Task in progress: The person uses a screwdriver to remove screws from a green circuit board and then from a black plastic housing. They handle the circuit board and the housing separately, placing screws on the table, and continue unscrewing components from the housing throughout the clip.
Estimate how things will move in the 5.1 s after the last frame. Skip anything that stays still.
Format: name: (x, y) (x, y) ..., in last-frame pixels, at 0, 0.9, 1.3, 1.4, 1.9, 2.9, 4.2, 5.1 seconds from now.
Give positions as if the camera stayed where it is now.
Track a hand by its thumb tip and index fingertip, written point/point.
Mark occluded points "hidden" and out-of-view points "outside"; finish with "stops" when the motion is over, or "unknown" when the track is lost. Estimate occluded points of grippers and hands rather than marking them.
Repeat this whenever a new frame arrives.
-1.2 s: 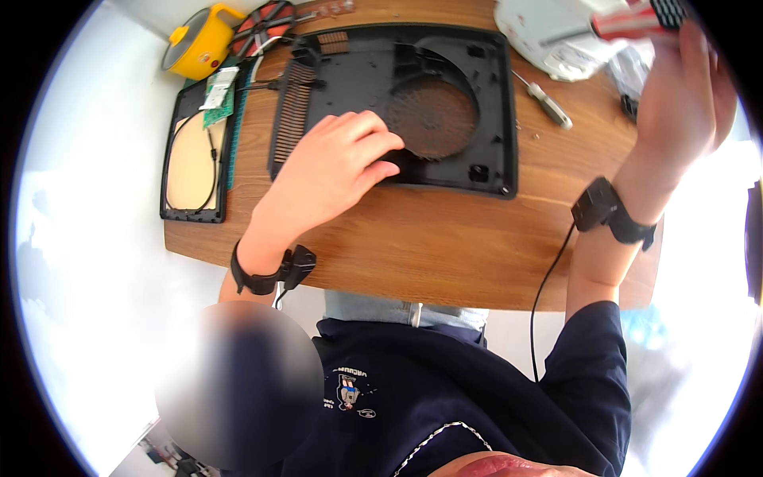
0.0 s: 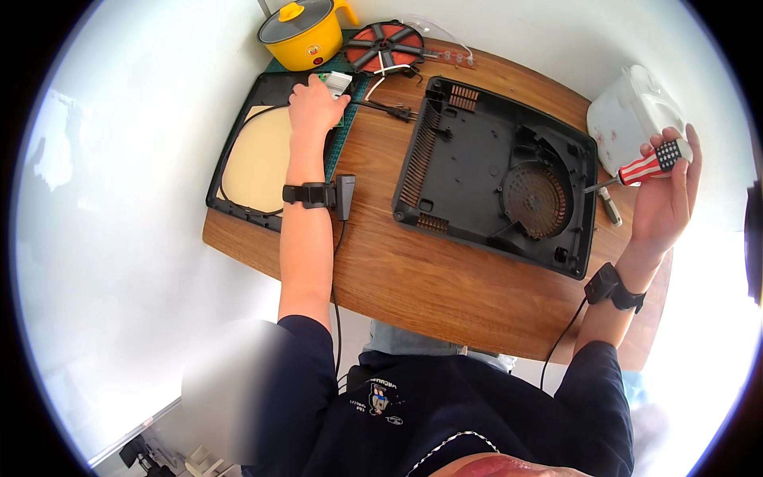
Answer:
stars-and-stripes screwdriver: (644, 168) (640, 175) (619, 207) (625, 200) (577, 230) (546, 188) (506, 246) (506, 246)
green circuit board: (327, 86) (453, 82) (529, 135) (528, 143) (500, 167) (492, 137) (522, 164) (553, 146)
silver finned heat sink: (337, 83) (435, 36) (518, 101) (519, 109) (488, 118) (466, 78) (507, 113) (542, 99)
black plastic housing with vents: (497, 173) (497, 173) (497, 173) (497, 173) (497, 173) (504, 132) stops
left hand: (347, 101)/(311, 79) (442, 65)/(387, 8) (516, 124)/(479, 66) (515, 131)/(485, 79) (491, 122)/(487, 107) (469, 84)/(463, 67) (507, 121)/(502, 106) (540, 121)/(518, 89)
right hand: (683, 161)/(680, 126) (677, 161)/(674, 121) (640, 161)/(618, 122) (648, 157)/(633, 118) (546, 284)/(552, 278) (499, 200)/(489, 190) (533, 171)/(545, 157) (564, 121)/(574, 108)

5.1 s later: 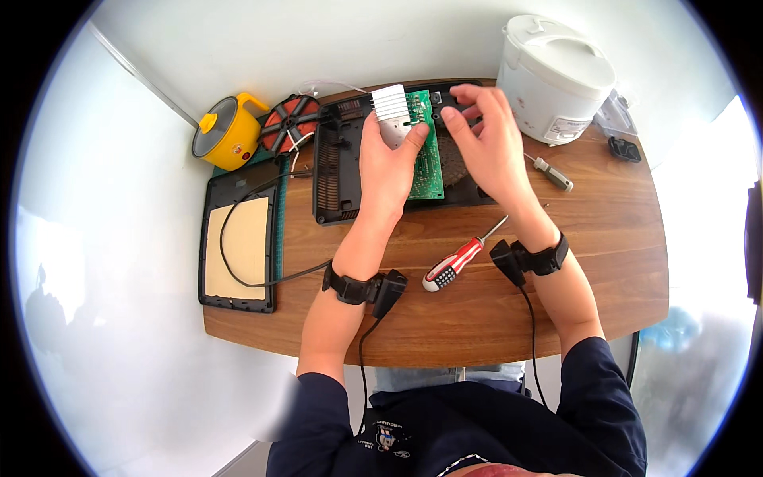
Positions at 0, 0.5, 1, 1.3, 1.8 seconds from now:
green circuit board: (426, 149) (455, 167) (414, 149) (383, 119) (425, 130)
silver finned heat sink: (391, 113) (433, 122) (450, 109) (478, 118) (494, 164)
left hand: (428, 128)/(401, 110) (460, 148)/(422, 103) (394, 113)/(409, 105) (377, 110)/(355, 87) (400, 132)/(418, 128)
right hand: (443, 115)/(453, 96) (444, 128)/(454, 95) (466, 94)/(475, 67) (486, 95)/(459, 91) (489, 90)/(441, 104)

